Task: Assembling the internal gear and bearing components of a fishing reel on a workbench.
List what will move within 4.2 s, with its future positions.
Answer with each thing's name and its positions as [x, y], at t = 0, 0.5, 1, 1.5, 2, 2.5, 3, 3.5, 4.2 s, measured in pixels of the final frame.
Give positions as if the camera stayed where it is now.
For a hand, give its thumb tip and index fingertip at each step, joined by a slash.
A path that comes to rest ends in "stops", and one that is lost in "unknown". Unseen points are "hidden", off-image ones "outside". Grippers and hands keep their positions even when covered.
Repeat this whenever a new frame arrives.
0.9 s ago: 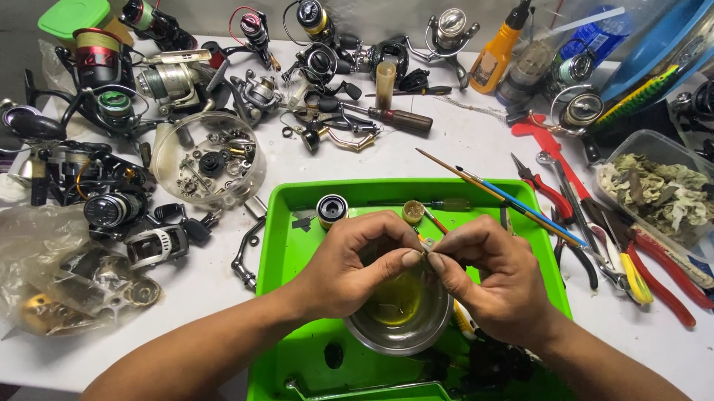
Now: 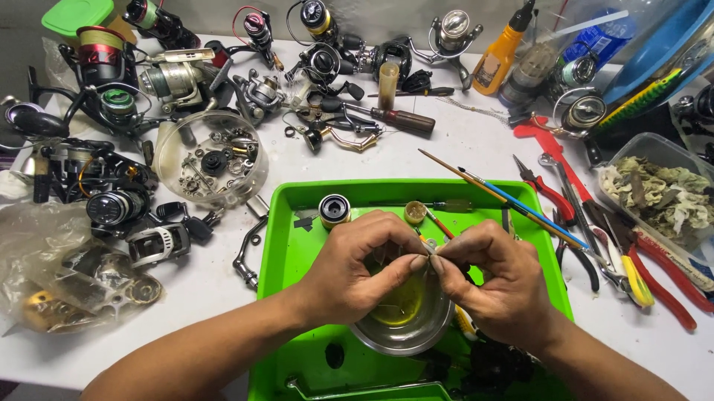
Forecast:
tiny metal reel part: [430, 252] [431, 248] [431, 257] [432, 255] [432, 255] [431, 252] [429, 260] [427, 266] [423, 273]
left hand: [421, 260]/[421, 254] [418, 257]/[418, 251] [421, 262]/[419, 260] [421, 267]/[424, 258] [421, 267]/[423, 259] [418, 262]/[422, 259] [418, 262]/[421, 263] [416, 267]/[417, 268] [418, 272]/[418, 276]
right hand: [434, 268]/[444, 255] [445, 257]/[451, 249] [436, 265]/[447, 259] [436, 267]/[447, 263] [436, 266]/[447, 264] [446, 259]/[452, 251] [440, 267]/[439, 254] [439, 272]/[444, 259] [427, 276]/[431, 272]

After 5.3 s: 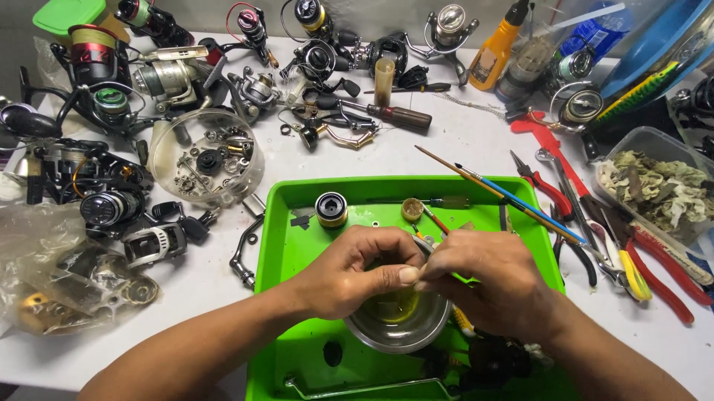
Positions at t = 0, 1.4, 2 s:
right hand: [416, 284]/[425, 277] [416, 279]/[427, 278] [445, 266]/[445, 254]

